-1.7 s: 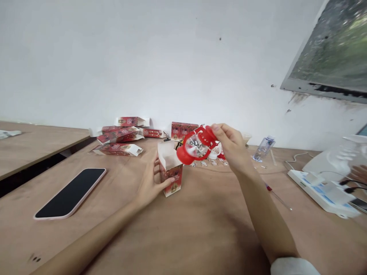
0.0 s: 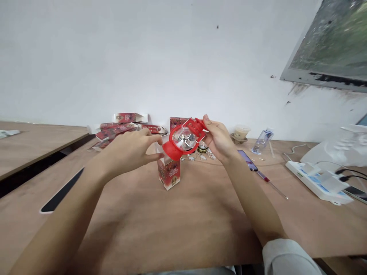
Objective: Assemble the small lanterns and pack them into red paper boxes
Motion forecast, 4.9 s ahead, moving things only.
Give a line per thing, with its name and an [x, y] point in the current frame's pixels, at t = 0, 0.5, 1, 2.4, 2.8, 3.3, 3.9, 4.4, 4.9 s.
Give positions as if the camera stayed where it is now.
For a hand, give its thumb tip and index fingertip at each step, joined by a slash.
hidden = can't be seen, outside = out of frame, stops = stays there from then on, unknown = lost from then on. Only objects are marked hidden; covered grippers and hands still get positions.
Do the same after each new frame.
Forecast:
small red lantern: [185, 138] [181, 141] [176, 151] [173, 152] [171, 151] [171, 151] [168, 161] stops
left hand: [166, 155]/[163, 149] [168, 161]/[163, 156] [170, 161]/[165, 160] [166, 160]/[167, 167] [161, 155]/[163, 161] [163, 158]/[163, 159] [163, 161]/[164, 162] [154, 147]/[161, 148] [160, 149]/[164, 133]
right hand: [205, 111]/[193, 126] [192, 114]/[186, 127] [177, 127]/[182, 137] [170, 155]/[172, 140] [170, 158]/[163, 140] [168, 154]/[171, 140] [168, 159]/[170, 157] [186, 142]/[179, 135] [173, 150]/[174, 138]

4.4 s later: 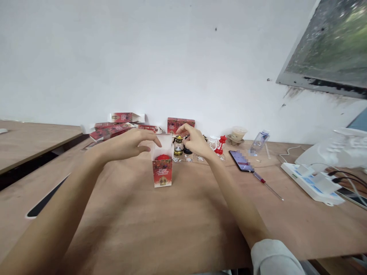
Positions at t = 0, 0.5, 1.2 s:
left hand: [151, 148]/[159, 148] [157, 150]/[161, 134] [159, 154]/[160, 155]
right hand: [184, 143]/[177, 136] [170, 151]/[172, 138] [168, 160]/[161, 152]

